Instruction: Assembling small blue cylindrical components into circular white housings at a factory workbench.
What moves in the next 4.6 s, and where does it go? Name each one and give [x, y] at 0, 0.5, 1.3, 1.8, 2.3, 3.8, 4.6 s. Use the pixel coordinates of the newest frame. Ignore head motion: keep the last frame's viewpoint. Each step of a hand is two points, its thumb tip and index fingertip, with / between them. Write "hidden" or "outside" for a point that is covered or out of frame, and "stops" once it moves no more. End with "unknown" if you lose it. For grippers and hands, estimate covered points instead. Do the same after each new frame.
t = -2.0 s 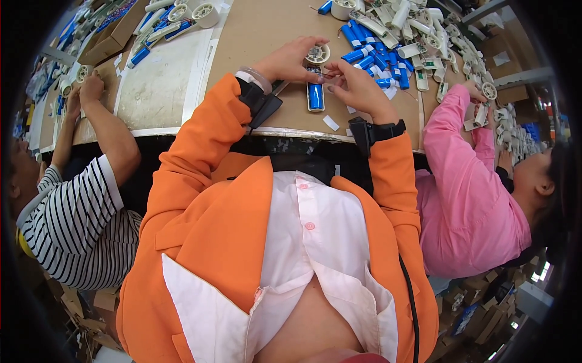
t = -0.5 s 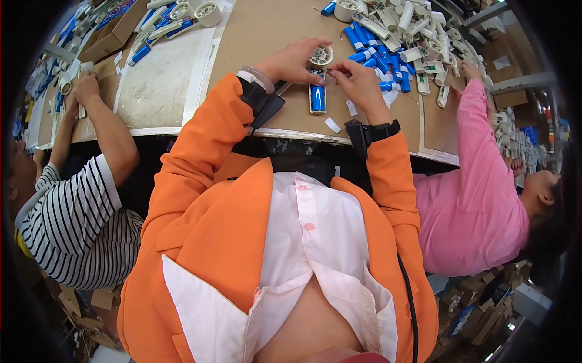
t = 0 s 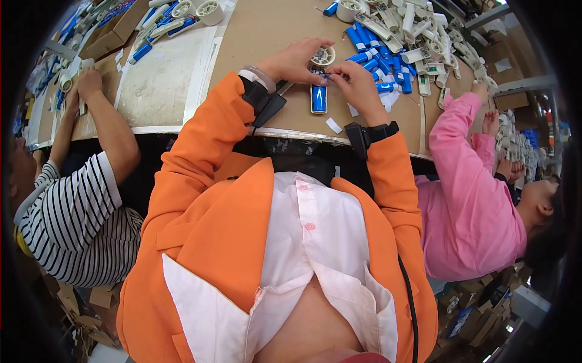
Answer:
white mini fan housing: [321, 69] [321, 70] [321, 69] [322, 69] [320, 69] [321, 68] [174, 52]
blue cylindrical battery: [319, 98] [318, 99] [319, 98] [319, 98] [319, 96] [317, 98] [171, 70]
right hand: [332, 76]/[332, 74] [333, 75]/[333, 72] [332, 79]/[329, 73] [331, 79]/[328, 74] [333, 77]/[331, 72] [352, 76]/[351, 67] [377, 32]/[376, 22]

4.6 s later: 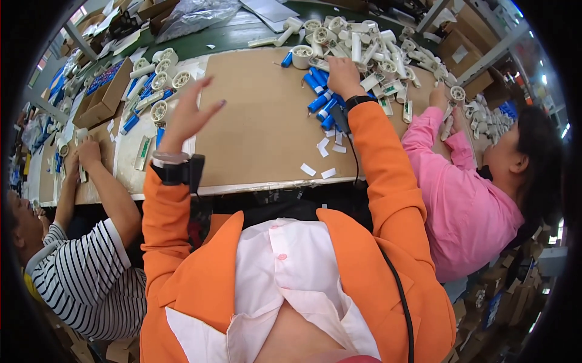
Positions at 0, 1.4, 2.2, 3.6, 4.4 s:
white mini fan housing: hidden [267, 122] [277, 122] [279, 126] [272, 139]
white handle cover with green label: hidden [291, 150] [277, 163] hidden [228, 140]
blue cylindrical battery: hidden hidden hidden [323, 106] [296, 116]
left hand: [217, 103]/[206, 75] [289, 101]/[268, 88] [278, 112]/[268, 100] [277, 126]/[270, 96] [296, 109]/[299, 101]
right hand: [332, 70]/[329, 60] [299, 149]/[300, 133] [279, 157]/[275, 140] [327, 121]/[320, 113] [311, 101]/[305, 93]

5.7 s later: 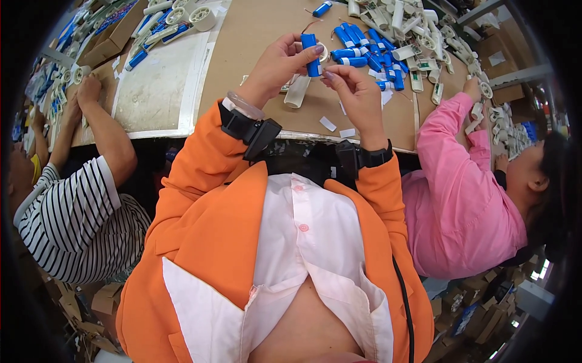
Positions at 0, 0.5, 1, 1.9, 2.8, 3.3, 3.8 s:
blue cylindrical battery: [311, 55] [314, 60] [309, 58] [316, 60] [322, 82] [319, 85] [331, 87]
left hand: [319, 49]/[317, 43] [321, 52]/[317, 47] [319, 52]/[310, 46] [312, 50]/[319, 41] [326, 70]/[333, 49] [321, 70]/[328, 52] [312, 60]/[320, 24]
right hand: [330, 76]/[326, 67] [329, 76]/[325, 71] [326, 78]/[325, 75] [338, 78]/[340, 72] [321, 108]/[336, 56] [320, 108]/[332, 63] [331, 106]/[337, 70]

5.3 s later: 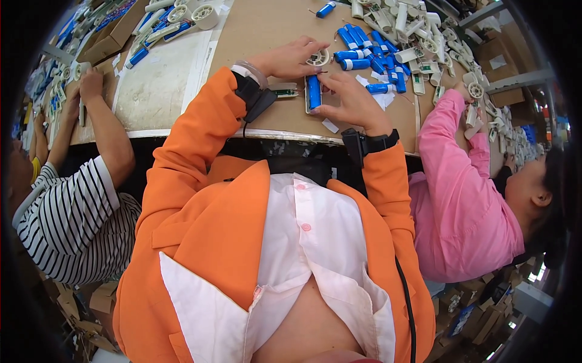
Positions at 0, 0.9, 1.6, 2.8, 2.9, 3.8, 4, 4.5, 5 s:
left hand: [317, 70]/[328, 44] [312, 80]/[328, 46] stops
right hand: [317, 110]/[320, 78] [315, 113]/[316, 78] [313, 100]/[315, 77] [324, 81]/[321, 83] stops

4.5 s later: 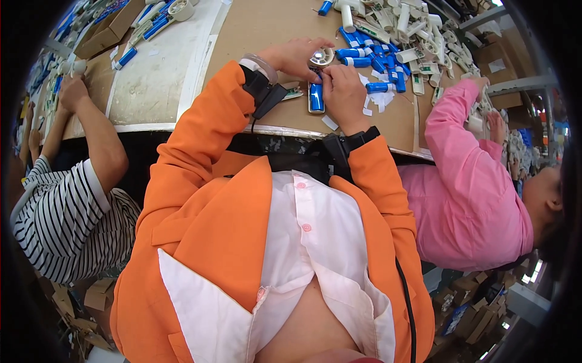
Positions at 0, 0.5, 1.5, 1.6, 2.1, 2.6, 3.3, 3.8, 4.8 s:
white mini fan housing: [318, 71] [321, 72] [321, 71] [321, 71] [319, 70] [308, 71] [189, 30] stops
white handle cover with green label: [291, 92] [291, 92] [291, 92] [291, 92] [291, 92] [285, 92] [167, 71] stops
blue cylindrical battery: [316, 97] [318, 97] [318, 96] [318, 96] [313, 95] [301, 93] [189, 47] stops
white mini fan housing: hidden hidden hidden hidden hidden hidden [350, 13] [350, 13] [330, 20]
blue cylindrical battery: hidden hidden hidden hidden hidden hidden [375, 87] [350, 69] [353, 73]
right hand: [326, 74]/[329, 73] [328, 76]/[329, 70] [330, 76]/[331, 70] [329, 75]/[330, 70] [326, 75]/[326, 71] [376, 79]/[374, 74] [385, 92]/[388, 83] [356, 79]/[361, 71] [331, 45]/[335, 28]

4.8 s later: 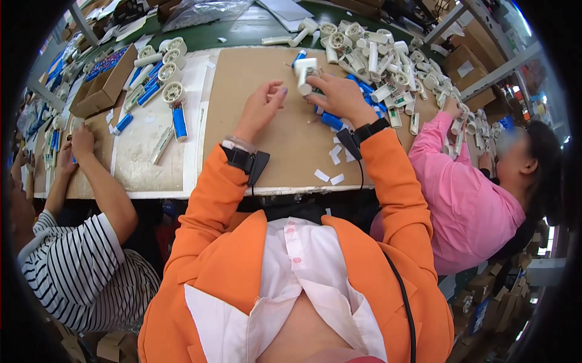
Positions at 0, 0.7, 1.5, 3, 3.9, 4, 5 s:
white mini fan housing: [306, 75] [293, 118] [299, 119] [295, 136] stops
blue cylindrical battery: [331, 121] [331, 121] [332, 106] [307, 119] [325, 115] [318, 117] [313, 119]
left hand: [286, 92]/[281, 84] [286, 104]/[274, 94] [294, 119]/[291, 91] [305, 111]/[312, 103] [319, 107]/[321, 106] stops
right hand: [309, 98]/[311, 80] [300, 137]/[298, 126] [332, 117]/[332, 108] [320, 140]/[319, 133] [334, 131]/[328, 125] [337, 132]/[332, 125] [336, 132]/[335, 128]

